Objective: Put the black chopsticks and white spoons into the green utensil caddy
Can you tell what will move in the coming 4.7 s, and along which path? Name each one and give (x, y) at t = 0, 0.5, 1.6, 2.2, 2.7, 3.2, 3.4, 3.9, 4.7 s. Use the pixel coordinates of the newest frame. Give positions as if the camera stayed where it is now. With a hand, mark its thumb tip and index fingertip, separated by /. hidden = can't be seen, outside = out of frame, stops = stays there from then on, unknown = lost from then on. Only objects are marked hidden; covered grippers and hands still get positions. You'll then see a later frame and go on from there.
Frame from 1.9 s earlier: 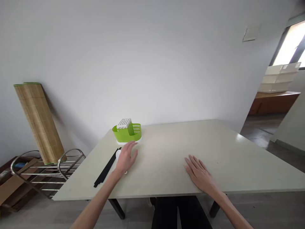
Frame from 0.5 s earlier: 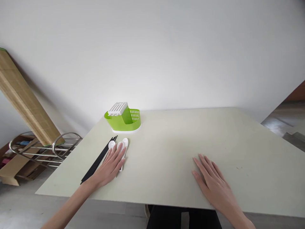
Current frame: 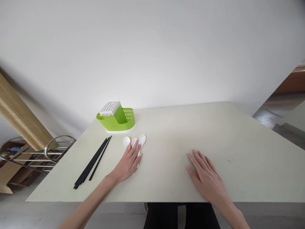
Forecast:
green utensil caddy: (117, 119) (117, 119) (117, 119) (126, 117) (137, 115) stops
white spoon: (141, 147) (183, 146) (198, 150) stops
white spoon: (134, 148) (177, 146) (193, 155) stops
white spoon: (127, 146) (168, 142) (184, 150) stops
pair of black chopsticks: (100, 159) (100, 159) (100, 159) (100, 159) (100, 159) (100, 159) (98, 163) (145, 161) (162, 156)
left hand: (139, 158)/(142, 144) (186, 158)/(186, 145) (111, 118)/(106, 106) (124, 116)/(120, 106) (138, 113)/(135, 104) (102, 150)/(101, 138) (106, 156)/(106, 143) (151, 152)/(151, 141) (127, 103)/(125, 93)
right hand: (187, 169)/(188, 153) (195, 163)/(196, 149) (199, 162)/(202, 149) (198, 162)/(200, 149) stops

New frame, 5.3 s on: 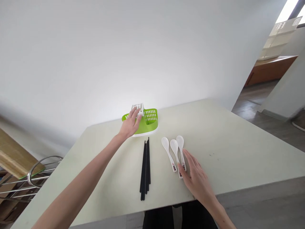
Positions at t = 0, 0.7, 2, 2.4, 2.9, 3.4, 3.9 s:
green utensil caddy: (142, 122) (153, 120) stops
pair of black chopsticks: (143, 169) (143, 169) (141, 171) (123, 174) (123, 165) (113, 144) (120, 145)
left hand: (141, 115)/(140, 109) (138, 132)/(141, 130) (143, 162)/(139, 164) (128, 165)/(125, 168) (123, 167)/(122, 171) (121, 148)/(118, 148) (126, 150)/(126, 148)

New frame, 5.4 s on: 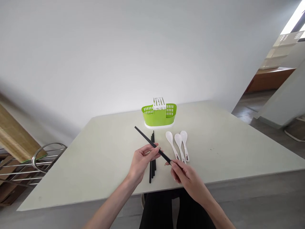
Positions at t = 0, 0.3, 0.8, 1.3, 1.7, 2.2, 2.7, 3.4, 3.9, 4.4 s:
pair of black chopsticks: (154, 146) (151, 143) (126, 86) (148, 98) (149, 100) (151, 105) stops
left hand: (159, 148)/(160, 150) (151, 141)/(152, 144) (128, 88)/(125, 90) (148, 101)/(147, 102) (148, 103)/(148, 103) (147, 109)/(145, 105) unknown
right hand: (172, 162)/(165, 167) (172, 161)/(164, 162) (200, 145)/(197, 144) (198, 145)/(194, 144) (197, 145)/(194, 144) (197, 146)/(194, 145) (197, 148)/(194, 145) (198, 148)/(196, 146) stops

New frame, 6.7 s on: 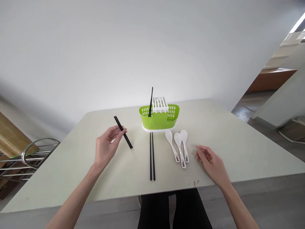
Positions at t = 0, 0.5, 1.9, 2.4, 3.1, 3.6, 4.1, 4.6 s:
pair of black chopsticks: (123, 132) (121, 132) (145, 102) (147, 103) stops
pair of black chopsticks: (152, 156) (152, 156) (152, 156) (152, 156) (144, 157) (129, 149) (131, 149) (157, 150)
left hand: (125, 131)/(123, 128) (123, 131)/(122, 129) (148, 101)/(145, 100) (142, 100)/(139, 97) (144, 151)/(142, 151) (119, 159)/(128, 157) (126, 153)/(128, 157) (158, 145)/(157, 149)
right hand: (198, 150)/(196, 149) (198, 150)/(196, 149) (198, 148)/(193, 148) (197, 149)/(193, 148) (196, 150)/(193, 150) (196, 150)/(193, 149) (197, 150)/(193, 149) (182, 159)/(176, 156)

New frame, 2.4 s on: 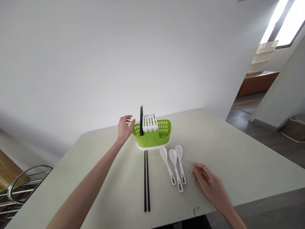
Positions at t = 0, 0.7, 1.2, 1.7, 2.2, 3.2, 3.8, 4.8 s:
pair of black chopsticks: (147, 180) (139, 183) (123, 176) (125, 175) (148, 179) (106, 127) (135, 121) (133, 124)
left hand: (135, 120)/(132, 118) (140, 175)/(138, 174) (114, 187)/(123, 184) (120, 179)/(123, 184) (151, 171)/(151, 174) (111, 124)/(112, 125) (137, 122)/(135, 123) (120, 145)/(121, 148)
right hand: (194, 169)/(191, 167) (194, 171)/(192, 169) (194, 171)/(192, 169) (194, 171)/(192, 169) (177, 185)/(173, 179) (193, 175)/(186, 166) (197, 170)/(192, 167) (194, 172)/(191, 170)

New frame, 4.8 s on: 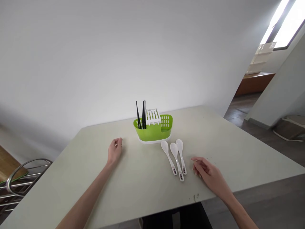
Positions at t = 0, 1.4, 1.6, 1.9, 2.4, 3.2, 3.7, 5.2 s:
white spoon: (182, 156) (148, 116) (140, 113) (131, 122) (133, 123) (136, 124) stops
white spoon: (177, 160) (177, 160) (177, 160) (177, 160) (177, 160) (177, 160) (177, 162) (137, 125)
left hand: (122, 137)/(122, 141) (118, 162)/(120, 166) (118, 162)/(120, 167) (118, 163)/(120, 167) (118, 162)/(119, 167) (120, 165)/(121, 169) stops
right hand: (195, 162)/(191, 161) (150, 101)/(155, 107) (141, 103)/(146, 106) (131, 119)/(135, 121) (131, 125)/(133, 123) (170, 162)/(175, 164) (189, 153)/(171, 151) (145, 122)/(147, 122)

